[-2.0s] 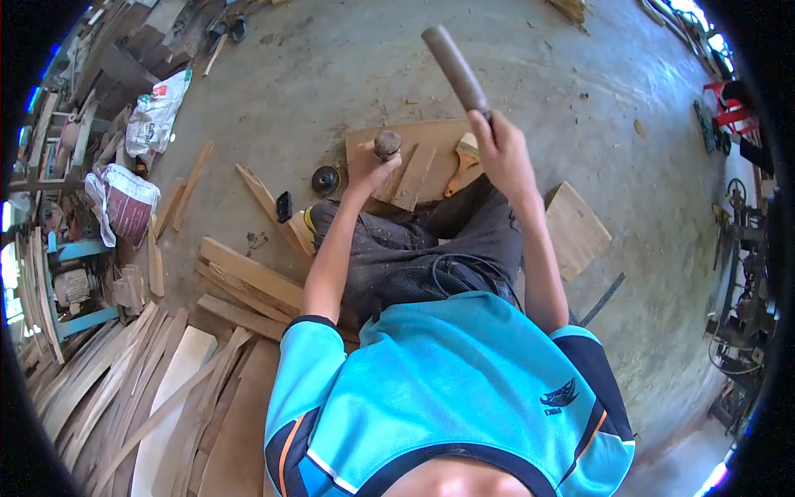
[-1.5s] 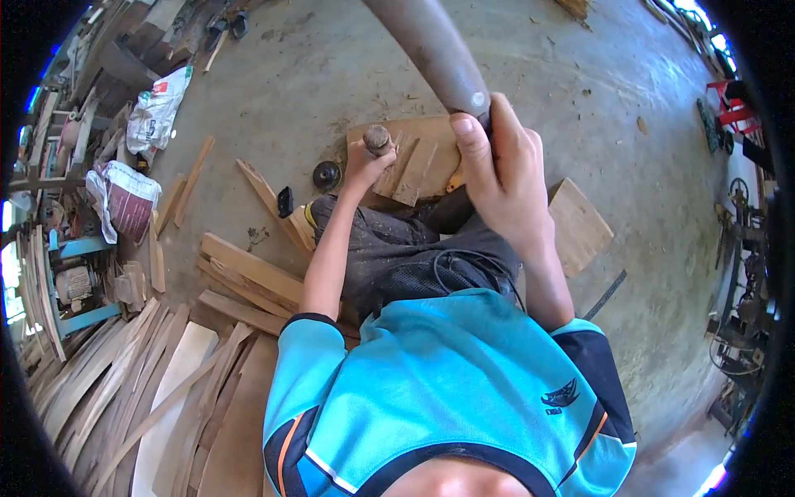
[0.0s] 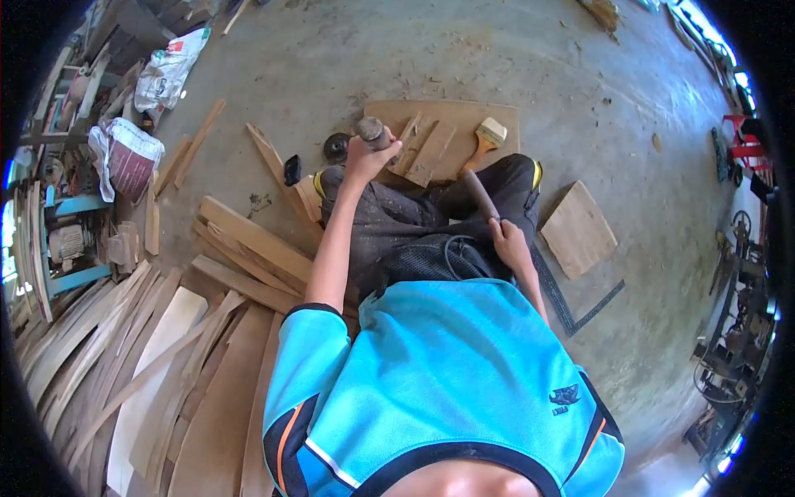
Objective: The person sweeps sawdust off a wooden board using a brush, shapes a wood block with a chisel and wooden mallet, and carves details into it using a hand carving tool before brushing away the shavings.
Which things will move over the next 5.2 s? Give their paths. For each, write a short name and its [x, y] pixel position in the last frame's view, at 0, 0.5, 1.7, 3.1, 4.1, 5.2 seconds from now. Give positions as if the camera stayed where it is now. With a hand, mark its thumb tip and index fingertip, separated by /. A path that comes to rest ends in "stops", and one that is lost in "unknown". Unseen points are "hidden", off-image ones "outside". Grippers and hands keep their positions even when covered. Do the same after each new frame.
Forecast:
wooden-handled chisel: [380, 140] [396, 137] [402, 146] [386, 145] [380, 160] [372, 144]
cylindrical wooden mallet: [483, 203] [478, 204] [454, 72] [463, 152] [434, 152] [482, 190]
left hand: [399, 143]/[390, 139] [412, 150]/[404, 143] [409, 155]/[412, 149] [407, 152]/[401, 147] [396, 166]/[390, 161] [393, 142]/[383, 139]
right hand: [493, 219]/[498, 234] [487, 223]/[495, 236] [476, 147]/[487, 163] [482, 186]/[493, 203] [452, 181]/[460, 190] [495, 213]/[500, 230]

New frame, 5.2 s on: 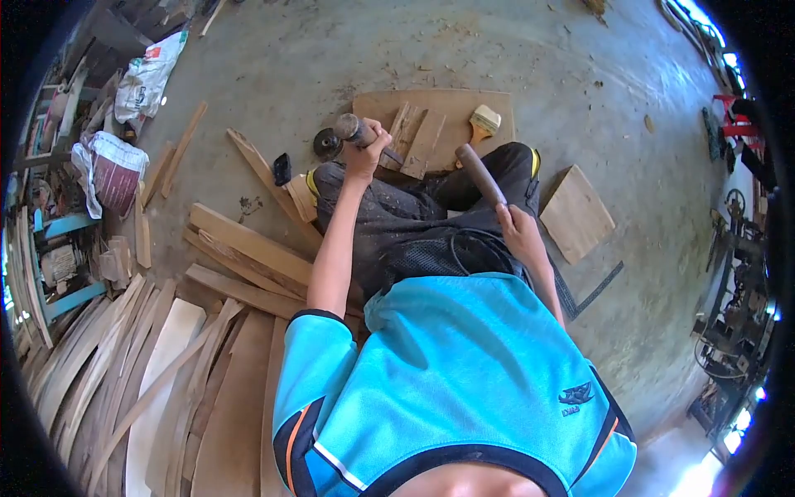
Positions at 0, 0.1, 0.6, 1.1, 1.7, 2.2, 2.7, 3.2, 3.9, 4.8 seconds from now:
wooden-handled chisel: [368, 139] [368, 138] [391, 135] [402, 137] [446, 157] [424, 152] [353, 120] [389, 93] stops
cylindrical wooden mallet: [484, 181] [485, 182] [440, 107] [472, 81] [521, 166] [563, 188] [523, 184] [531, 185] [498, 152] [411, 53]
left hand: [389, 136]/[378, 134] [390, 135]/[379, 133] [411, 140]/[403, 134] [421, 149]/[416, 138] [463, 167]/[464, 152] [444, 160]/[440, 148] [370, 111]/[362, 117] [411, 88]/[400, 92] [406, 92]/[396, 93] [402, 100]/[397, 96]
right hand: [500, 205]/[505, 222] [500, 205]/[505, 222] [471, 165]/[485, 178] [444, 153]/[455, 169] [531, 200]/[519, 217] [568, 212]/[551, 232] [530, 214]/[525, 234] [538, 214]/[532, 231] [510, 182]/[514, 194] [435, 82]/[446, 85]

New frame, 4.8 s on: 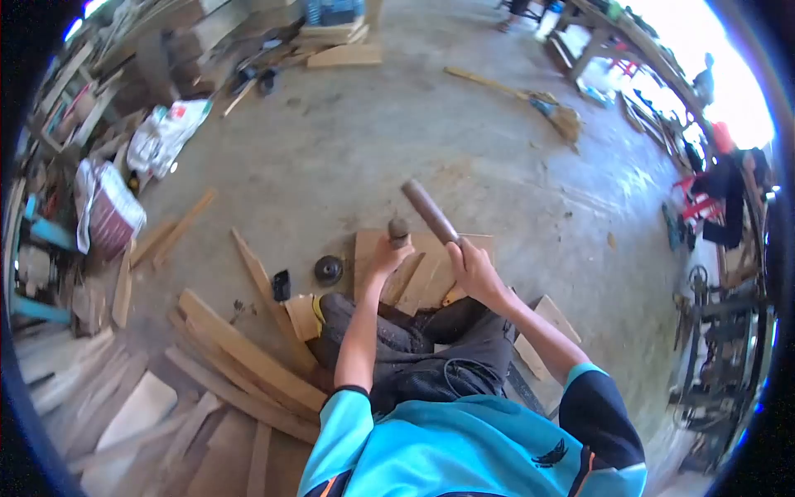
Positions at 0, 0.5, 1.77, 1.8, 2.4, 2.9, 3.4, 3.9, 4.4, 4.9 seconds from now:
wooden-handled chisel: [399, 239] [389, 235] [482, 282] [481, 281] [477, 276] [486, 286] [474, 284] [461, 289] [494, 282] [523, 279]
cylindrical wooden mallet: [434, 217] [529, 347] hidden hidden hidden hidden hidden hidden hidden hidden
grooved wood block: [412, 278] [412, 278] [406, 280] [405, 279] [400, 285] [412, 291] [409, 289] [410, 290] [421, 300] [404, 292]
left hand: [410, 248]/[407, 245] [402, 232]/[398, 230] [399, 251]/[390, 241] [399, 253]/[389, 243] [409, 300]/[390, 298] [420, 264]/[412, 265] [407, 273]/[404, 272] [412, 275]/[408, 272] [426, 276]/[424, 274] [404, 271]/[406, 269]
right hand: [451, 247]/[457, 247] [526, 358]/[522, 366] [481, 286]/[492, 277] [481, 285]/[492, 277] [485, 265]/[491, 255] [501, 269]/[483, 265] [511, 272]/[484, 266] [481, 281]/[458, 282] [508, 280]/[484, 278] [538, 280]/[510, 277]

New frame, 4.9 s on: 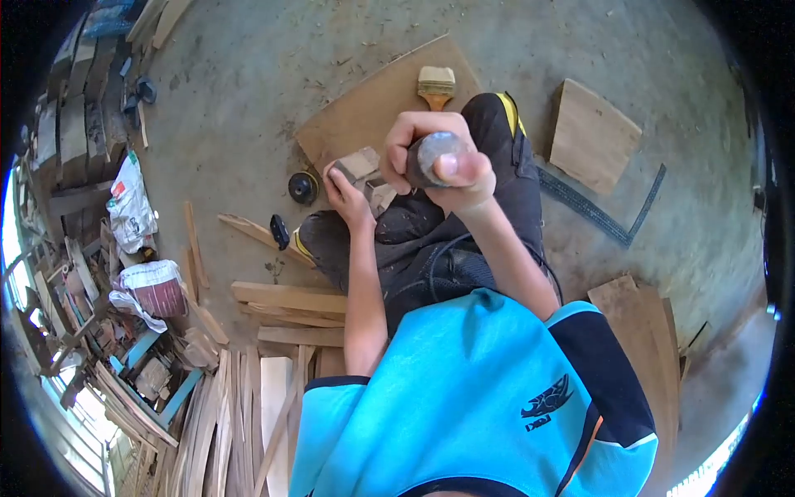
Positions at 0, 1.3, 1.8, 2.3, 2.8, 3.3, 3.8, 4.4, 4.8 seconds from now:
wooden-handled chisel: [420, 166] [358, 162] [362, 167] [368, 168] [386, 141] [387, 128] [375, 160] [401, 153] [398, 184]
right hand: [440, 169]/[402, 164] [345, 157]/[343, 160] [350, 161]/[350, 161] [364, 172]/[359, 173] [353, 141]/[373, 137] [361, 137]/[376, 123] [348, 173]/[361, 164] [367, 161]/[383, 146] [372, 183]/[382, 177]

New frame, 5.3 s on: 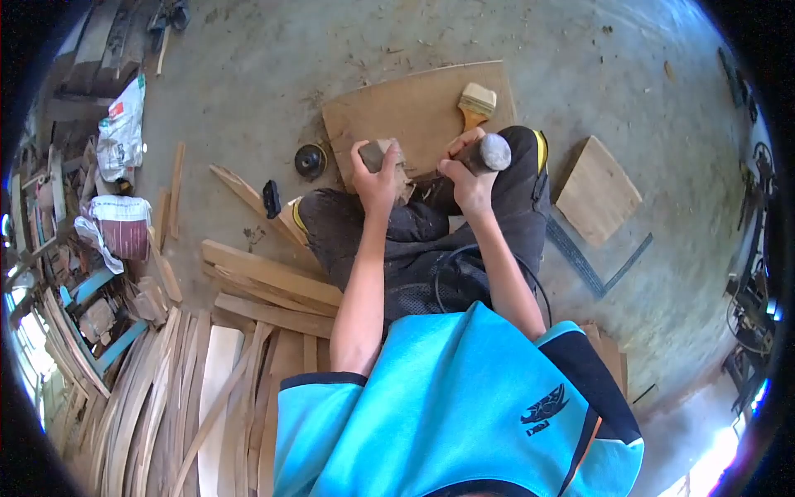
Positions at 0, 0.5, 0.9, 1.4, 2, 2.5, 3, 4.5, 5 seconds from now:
wooden-handled chisel: [470, 160] [480, 130] [469, 131] [497, 132] [460, 127] [472, 139] [485, 117] [476, 112] [429, 124]
grooved wood block: [389, 168] [387, 131] stops
left hand: [384, 148]/[369, 148] [371, 104]/[364, 101] [366, 107]/[365, 109] [365, 102]/[362, 103] [364, 100]/[359, 102] [367, 105]/[363, 106] [365, 98]/[362, 98] [365, 104]/[362, 105] [367, 109]/[363, 111]
right hand: [441, 165]/[457, 158] [449, 131]/[469, 123] [441, 127]/[454, 121] [457, 125]/[474, 113] [429, 120]/[443, 110] [437, 134]/[452, 124] [450, 106]/[470, 89] [431, 113]/[448, 92] [410, 125]/[421, 118]

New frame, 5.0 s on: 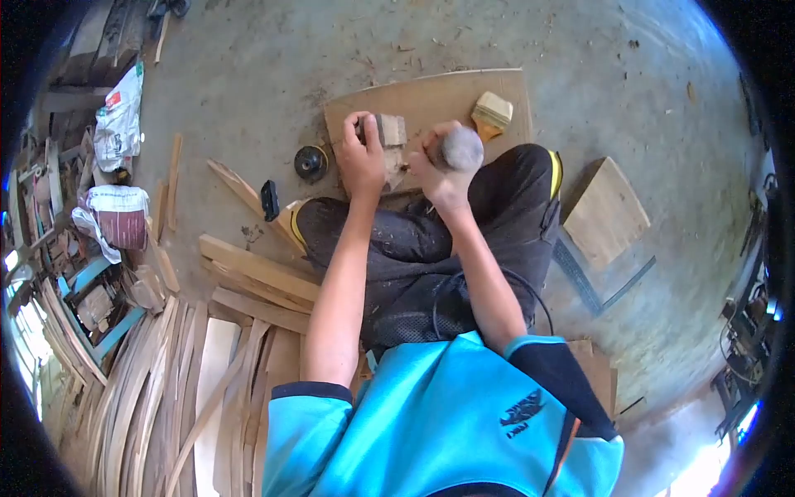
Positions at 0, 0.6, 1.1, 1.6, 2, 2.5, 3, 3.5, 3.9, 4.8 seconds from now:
wooden-handled chisel: [441, 154] [459, 147] [481, 148] [492, 162] [448, 166] [435, 136] [607, 228] [593, 254] [587, 232] [508, 236]
grooved wood block: [391, 148] [390, 147] [391, 146] [390, 148] [394, 145] [396, 145] [384, 153] [406, 166] [402, 171] [400, 183]
left hand: [373, 122]/[368, 123] [372, 124]/[367, 123] [373, 112]/[368, 111] [371, 112]/[366, 110] [367, 109]/[361, 110] [372, 116]/[367, 118] [345, 171]/[329, 164] [399, 147]/[386, 141] [393, 190]/[362, 168] [397, 193]/[379, 155]
right hand: [420, 153]/[433, 147] [432, 144]/[446, 137] [447, 141]/[465, 135] [457, 144]/[478, 141] [426, 145]/[436, 138] [413, 141]/[423, 144] [646, 267]/[630, 254] [642, 271]/[627, 263] [581, 217]/[591, 205] [533, 173]/[576, 169]

